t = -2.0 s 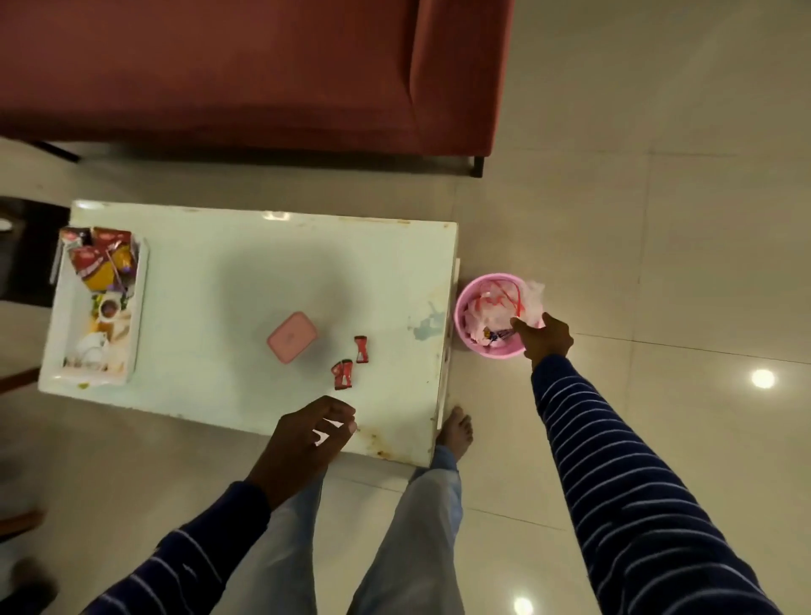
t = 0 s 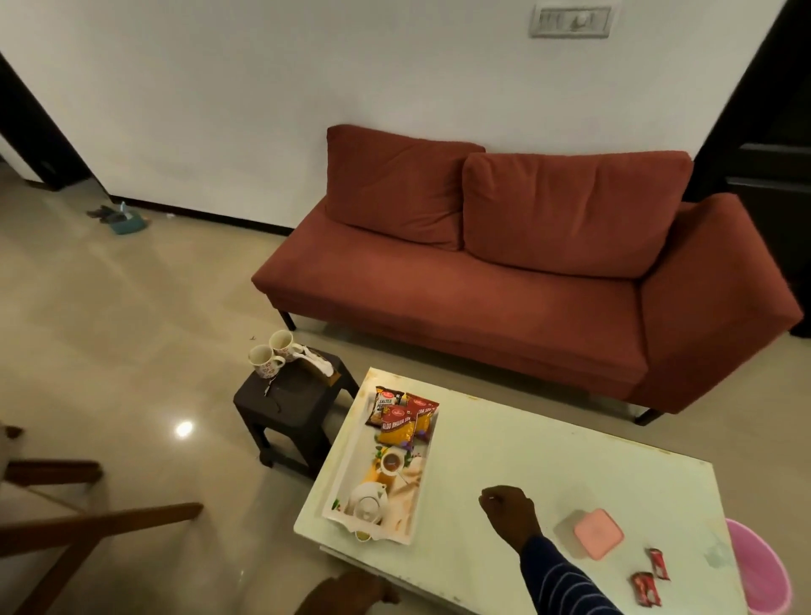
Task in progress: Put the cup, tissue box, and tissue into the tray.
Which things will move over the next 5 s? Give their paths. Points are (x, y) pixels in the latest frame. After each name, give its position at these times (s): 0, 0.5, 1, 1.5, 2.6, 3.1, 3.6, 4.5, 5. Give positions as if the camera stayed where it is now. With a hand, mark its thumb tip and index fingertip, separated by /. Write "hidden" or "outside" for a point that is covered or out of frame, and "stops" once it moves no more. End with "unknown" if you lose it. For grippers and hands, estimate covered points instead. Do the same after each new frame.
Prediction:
floral ceramic mug: (264, 361) (264, 361) (264, 361) (264, 361) (264, 361) (287, 412) (379, 500) (403, 513) (403, 513)

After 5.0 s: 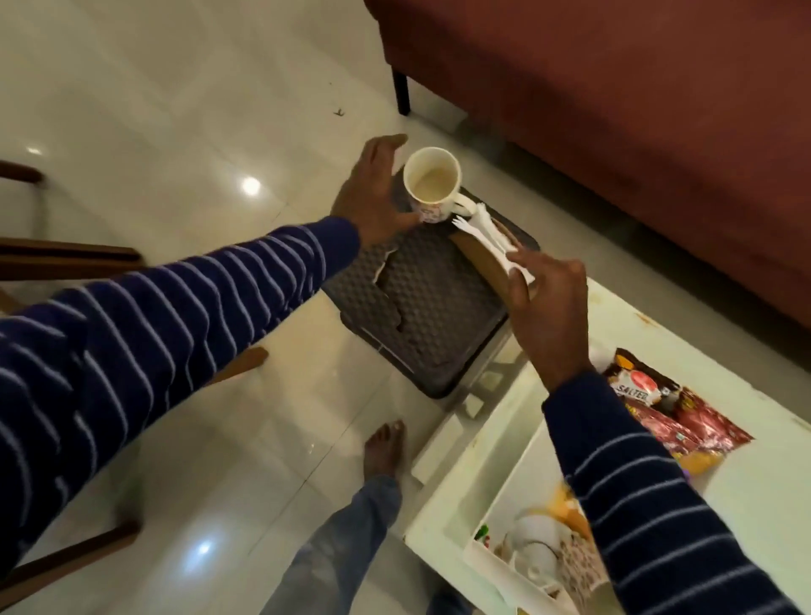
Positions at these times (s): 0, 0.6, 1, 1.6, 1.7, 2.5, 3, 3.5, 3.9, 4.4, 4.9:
floral ceramic mug: (432, 183) (438, 181) (396, 190) (537, 531) (547, 556) (526, 555) (523, 558) (522, 550) stops
left hand: (422, 223)/(404, 148) (440, 213)/(428, 148) (422, 228)/(385, 160) (554, 587)/(540, 492) (557, 608)/(553, 516) (536, 605)/(531, 524) (533, 609)/(528, 519) (457, 329)/(440, 293) (456, 240)/(469, 192) (457, 229)/(472, 212) (440, 217)/(442, 206)
right hand: (510, 266)/(506, 246) (462, 198)/(465, 195) (449, 218)/(442, 202) (593, 580)/(582, 557) (597, 604)/(588, 580) outside/(567, 585) outside/(563, 594) (556, 389)/(574, 366) (527, 281)/(543, 256) (511, 270)/(526, 250) (485, 277)/(518, 250)

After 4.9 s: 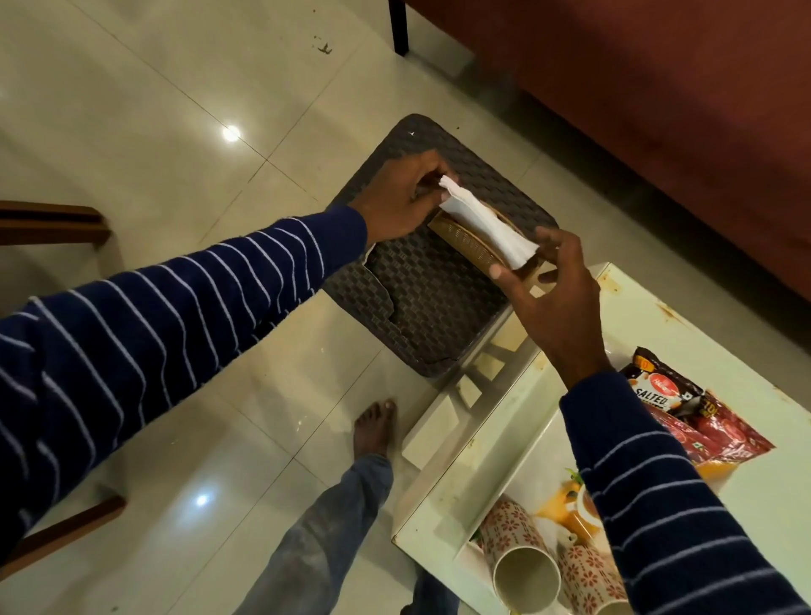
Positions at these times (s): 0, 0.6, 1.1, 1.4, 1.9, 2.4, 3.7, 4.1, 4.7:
brown semicircular tissue holder: (479, 245) (504, 263) (530, 289) (565, 305) (623, 474) (600, 479) (578, 482) stops
white folded tissues: (487, 223) (475, 180) (480, 223) (466, 219) (466, 219) (466, 219) (466, 219) (470, 223) (609, 366)
left hand: (443, 190)/(446, 175) (427, 161)/(421, 153) (486, 215)/(479, 200) (546, 285)/(544, 257) (614, 490)/(594, 461) (590, 510)/(598, 454) (438, 210)/(407, 201) (444, 220)/(419, 198) (578, 382)/(587, 337)
right hand: (496, 268)/(537, 235) (533, 290)/(539, 277) (579, 322)/(577, 299) (627, 357)/(614, 325) (723, 546)/(697, 507) (665, 566)/(682, 524) (537, 291)/(554, 269) (494, 239)/(513, 231) (646, 409)/(656, 388)

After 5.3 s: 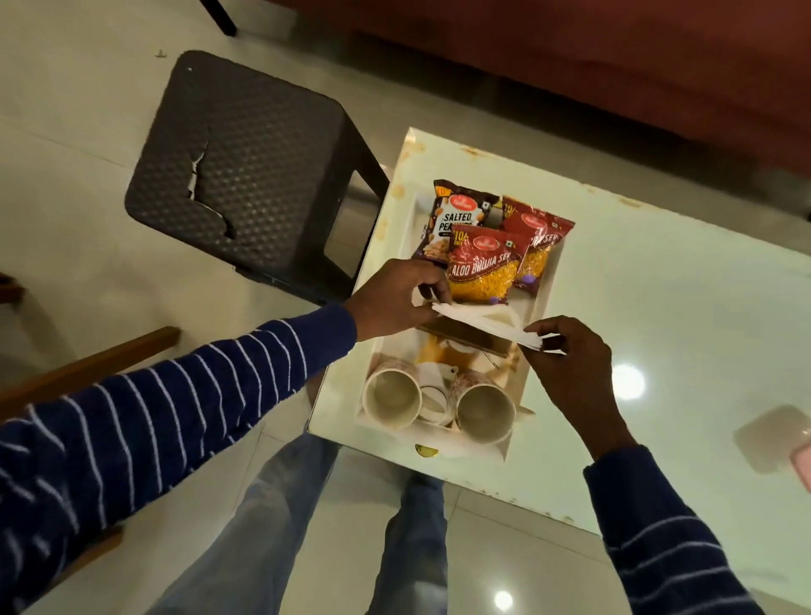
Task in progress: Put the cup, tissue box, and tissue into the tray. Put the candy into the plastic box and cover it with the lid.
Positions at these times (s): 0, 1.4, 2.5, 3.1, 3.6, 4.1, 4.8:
floral ceramic mug: (483, 408) (483, 408) (576, 431) (682, 458) stops
floral ceramic mug: (392, 394) (392, 394) (482, 407) (591, 438) stops
brown semicircular tissue holder: (466, 335) (466, 335) (558, 352) (644, 373) stops
white folded tissues: (484, 321) (472, 329) (572, 346) (664, 370) stops
white printed serving tray: (465, 336) (465, 336) (555, 342) (635, 364) stops
left hand: (437, 318)/(442, 304) (360, 414)/(354, 413) (485, 440)/(481, 426) (580, 467)/(569, 452) (581, 461)/(570, 451) (674, 551)/(655, 566) outside/(810, 519)
right hand: (523, 350)/(528, 337) (583, 247)/(583, 235) (613, 211)/(609, 239) (733, 257)/(705, 258) (738, 257)/(733, 226) outside outside

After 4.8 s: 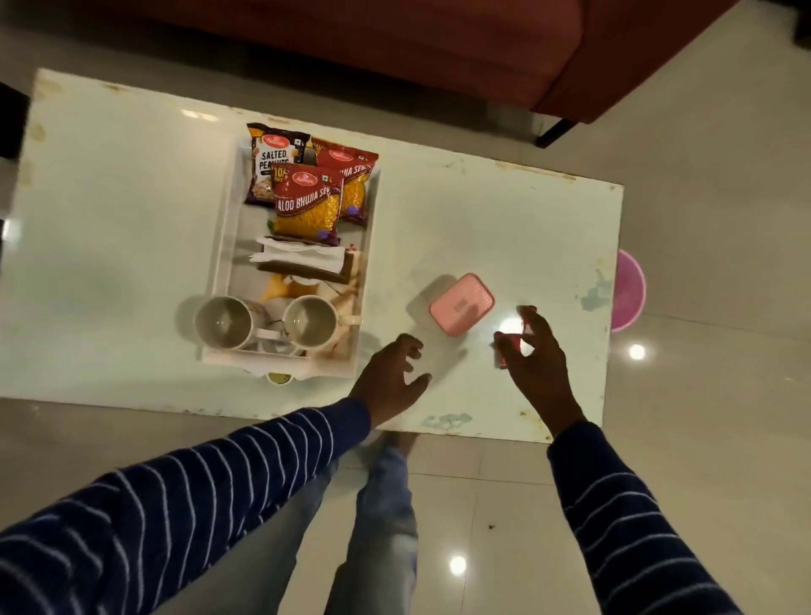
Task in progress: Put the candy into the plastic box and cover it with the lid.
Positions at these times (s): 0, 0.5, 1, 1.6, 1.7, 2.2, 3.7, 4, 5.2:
pink plastic lid: (461, 304) (461, 304) (470, 316) (482, 322) (500, 315) (561, 331) (569, 358) stops
clear plastic box: (446, 304) (446, 304) (449, 325) (466, 338) (472, 340) (454, 314) (477, 320) (471, 307) (462, 293)
red wrapped candy: (529, 319) (529, 319) (529, 319) (529, 319) (529, 319) (529, 319) (529, 319) (538, 315) (500, 288)
left hand: (430, 377)/(422, 348) (463, 345)/(439, 284) (479, 352)/(458, 298) (510, 360)/(476, 311) (508, 367)/(471, 316) (482, 343)/(444, 296) (509, 350)/(456, 296) (489, 343)/(464, 277) (458, 328)/(464, 263)
right hand: (497, 338)/(515, 316) (458, 346)/(490, 296) (460, 352)/(480, 309) (502, 335)/(492, 318) (525, 324)/(504, 333) (606, 339)/(593, 333) (536, 331)/(529, 305) (536, 332)/(530, 320) (512, 350)/(507, 338)

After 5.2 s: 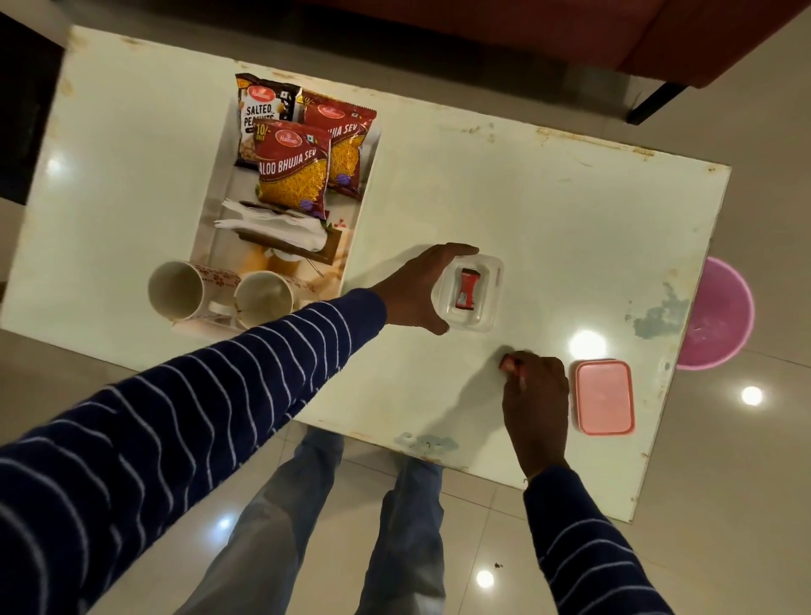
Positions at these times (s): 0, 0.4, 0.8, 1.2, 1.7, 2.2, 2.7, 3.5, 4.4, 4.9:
pink plastic lid: (603, 397) (603, 397) (603, 397) (603, 397) (593, 388) (557, 327) (494, 288) (490, 297) (475, 321) (478, 302)
clear plastic box: (468, 292) (468, 291) (465, 294) (467, 291) (468, 293) (467, 293) (464, 292) (462, 300) (463, 329) (462, 308)
pair of red wrapped candies: (512, 366) (514, 312) (495, 302) (467, 303) (467, 303) (467, 303) (467, 303) hidden hidden hidden
left hand: (447, 334)/(467, 254) (450, 333)/(468, 251) (459, 339)/(464, 249) (464, 338)/(465, 253) (463, 336)/(464, 251) (463, 338)/(456, 250) (469, 336)/(459, 252) (483, 347)/(477, 259) (471, 249)/(472, 290) (460, 292)/(446, 284)
right hand: (517, 373)/(513, 357) (500, 298)/(503, 291) (507, 295)/(500, 281) (539, 306)/(559, 290) (565, 408)/(604, 386) (554, 327)/(555, 320) (467, 300)/(507, 274) (524, 284)/(496, 286) (512, 268)/(483, 264) (513, 260)/(500, 277)

